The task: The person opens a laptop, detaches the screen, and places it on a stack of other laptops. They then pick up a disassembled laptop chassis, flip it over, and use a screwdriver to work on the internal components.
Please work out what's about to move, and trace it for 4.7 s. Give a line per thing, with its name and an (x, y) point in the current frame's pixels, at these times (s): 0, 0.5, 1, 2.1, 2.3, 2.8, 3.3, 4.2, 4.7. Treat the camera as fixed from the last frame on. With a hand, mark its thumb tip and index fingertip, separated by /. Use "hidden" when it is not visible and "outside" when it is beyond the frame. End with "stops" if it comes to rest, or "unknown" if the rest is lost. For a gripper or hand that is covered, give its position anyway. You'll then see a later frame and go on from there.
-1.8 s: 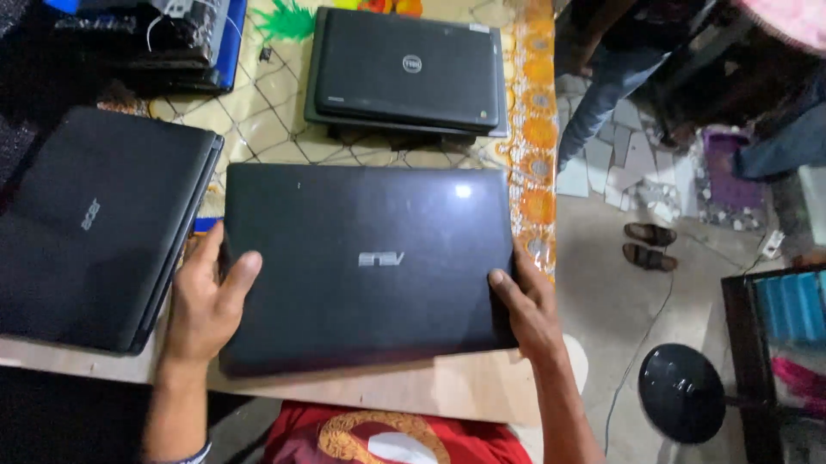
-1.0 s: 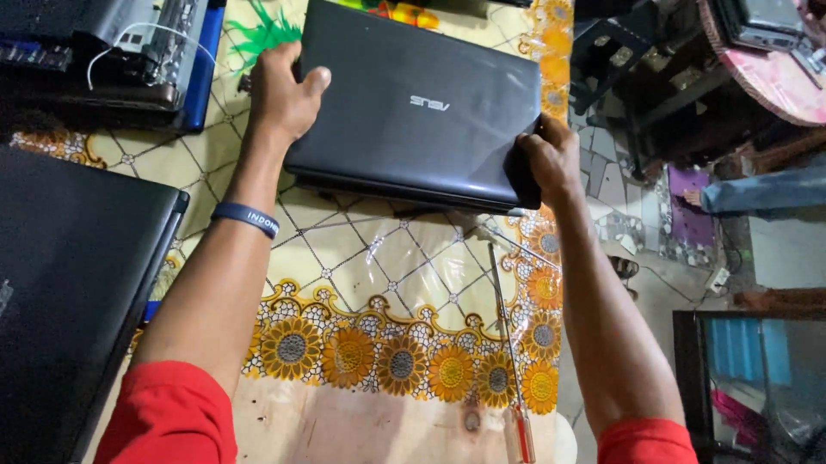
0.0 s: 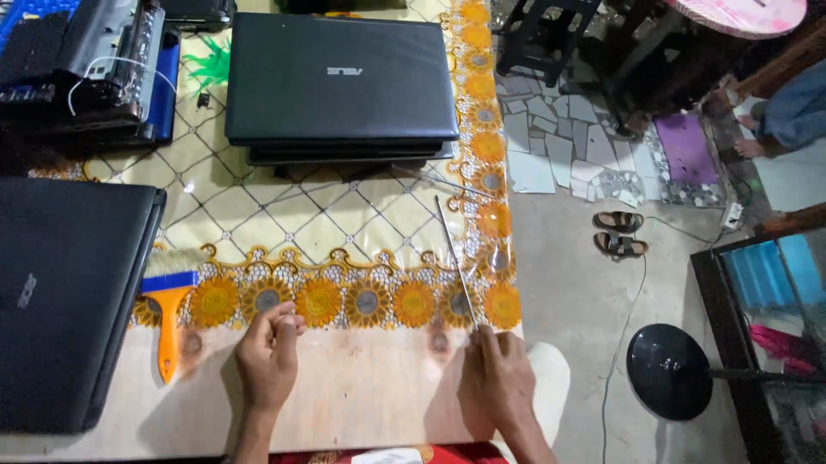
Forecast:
long red-handled screwdriver: (462, 281) (432, 298) (425, 339) (359, 351) (357, 350) (434, 308) (438, 305) (452, 272) (450, 268)
left hand: (290, 322)/(292, 307) (269, 400)/(272, 387) (328, 386)/(335, 368) (330, 361)/(332, 362) (332, 365)/(332, 352) (261, 373)/(235, 354) (231, 354)/(233, 349) (166, 376)/(125, 352) (171, 377)/(128, 358)
right hand: (472, 348)/(480, 328) (436, 377)/(446, 356) (442, 418)/(447, 399) (415, 411)/(406, 398) (413, 410)/(406, 394) (465, 377)/(467, 362) (467, 370)/(471, 355) (481, 331)/(479, 318) (478, 326)/(484, 310)

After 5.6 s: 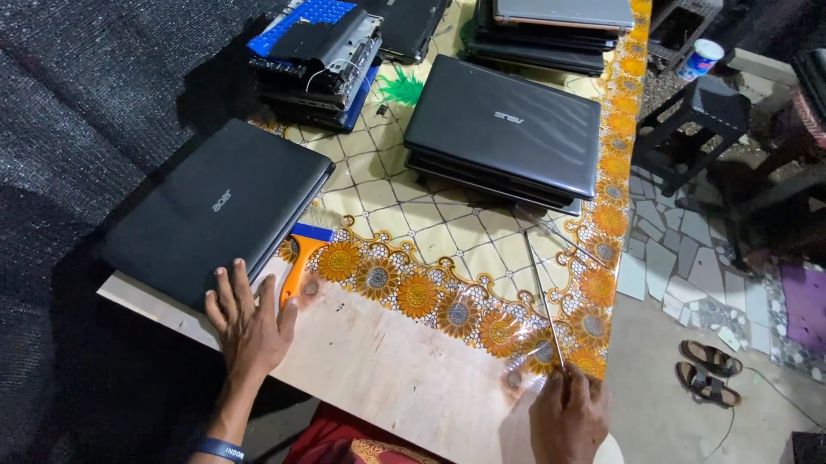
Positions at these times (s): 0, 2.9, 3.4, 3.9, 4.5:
long red-handled screwdriver: (547, 313) (601, 220) stops
right hand: (561, 374)/(564, 363) (563, 321)/(589, 301) (558, 371)/(578, 354) (560, 370)/(578, 355) (557, 365)/(579, 347)

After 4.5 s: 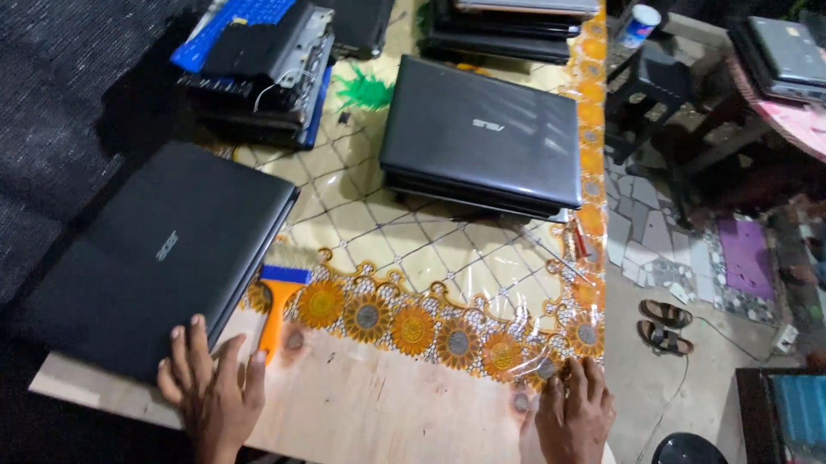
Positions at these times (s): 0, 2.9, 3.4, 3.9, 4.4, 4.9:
right hand: (554, 381)/(572, 358) (562, 385)/(576, 361) (563, 385)/(577, 361) (563, 387)/(578, 362) (562, 387)/(577, 362) (527, 360)/(547, 342)

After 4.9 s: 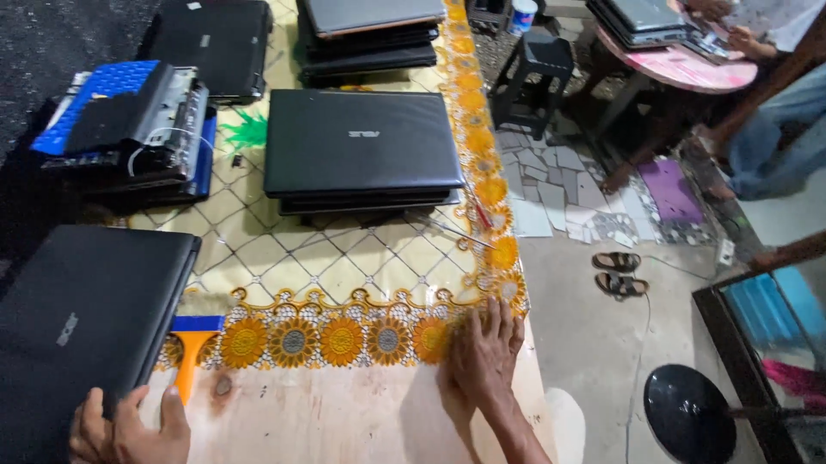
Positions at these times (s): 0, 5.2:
black laptop chassis with exposed internals: (209, 46) outside
left hand: (163, 387)/(145, 390) outside
right hand: (458, 334)/(472, 312) (403, 310)/(420, 287)

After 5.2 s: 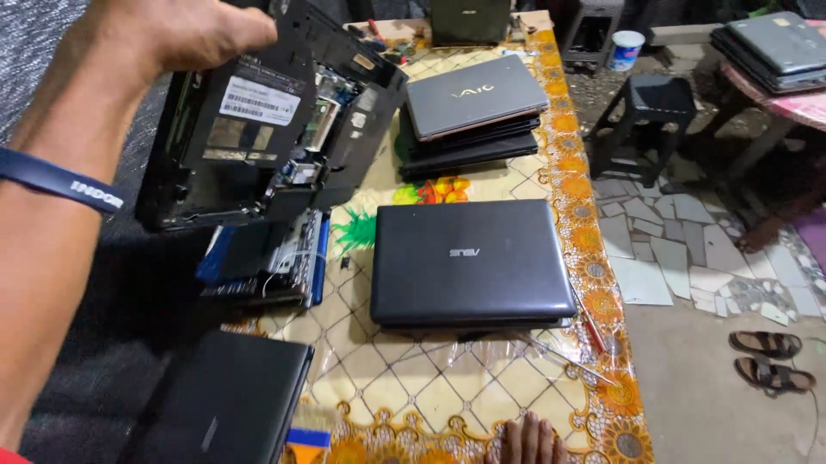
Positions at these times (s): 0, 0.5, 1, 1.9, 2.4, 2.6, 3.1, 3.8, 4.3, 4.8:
black laptop chassis with exposed internals: (277, 119) (267, 404) outside outside outside outside outside outside outside outside
left hand: (243, 30)/(201, 29) (203, 271)/(90, 329) outside/(193, 428) outside/(367, 441) outside/(372, 436) (363, 463)/(370, 432) (385, 415)/(379, 391) (372, 402)/(366, 389) (373, 415)/(365, 398) outside
right hand: (495, 444)/(514, 420) outside/(529, 442) outside outside outside outside outside outside outside outside

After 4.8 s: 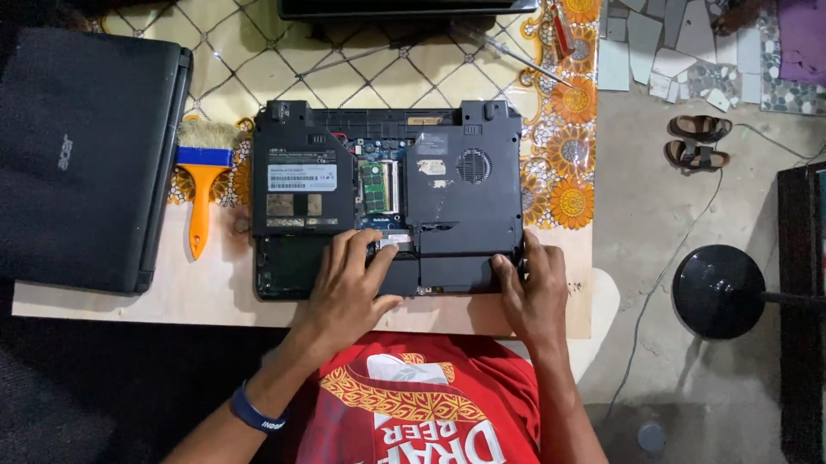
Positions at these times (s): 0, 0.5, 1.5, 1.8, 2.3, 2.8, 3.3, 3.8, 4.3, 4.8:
black laptop chassis with exposed internals: (388, 201) (389, 203) (403, 209) (401, 217) (403, 201) (408, 203) (402, 212) (395, 216) (398, 218) (386, 218)
left hand: (394, 298)/(396, 247) (398, 299)/(393, 254) (307, 245)/(268, 224) (288, 247)/(273, 220) (231, 257)/(234, 184) (275, 264)/(246, 199) (333, 303)/(298, 264) (281, 265)/(264, 251) (315, 231)/(281, 218) (395, 320)/(381, 340)
right hand: (502, 259)/(527, 230) (504, 257)/(525, 235) (537, 237)/(545, 216) (548, 235)/(550, 208) (561, 227)/(577, 179) (551, 232)/(571, 188) (538, 194)/(544, 155) (532, 180)/(555, 157) (467, 243)/(507, 216) (440, 155)/(451, 122)

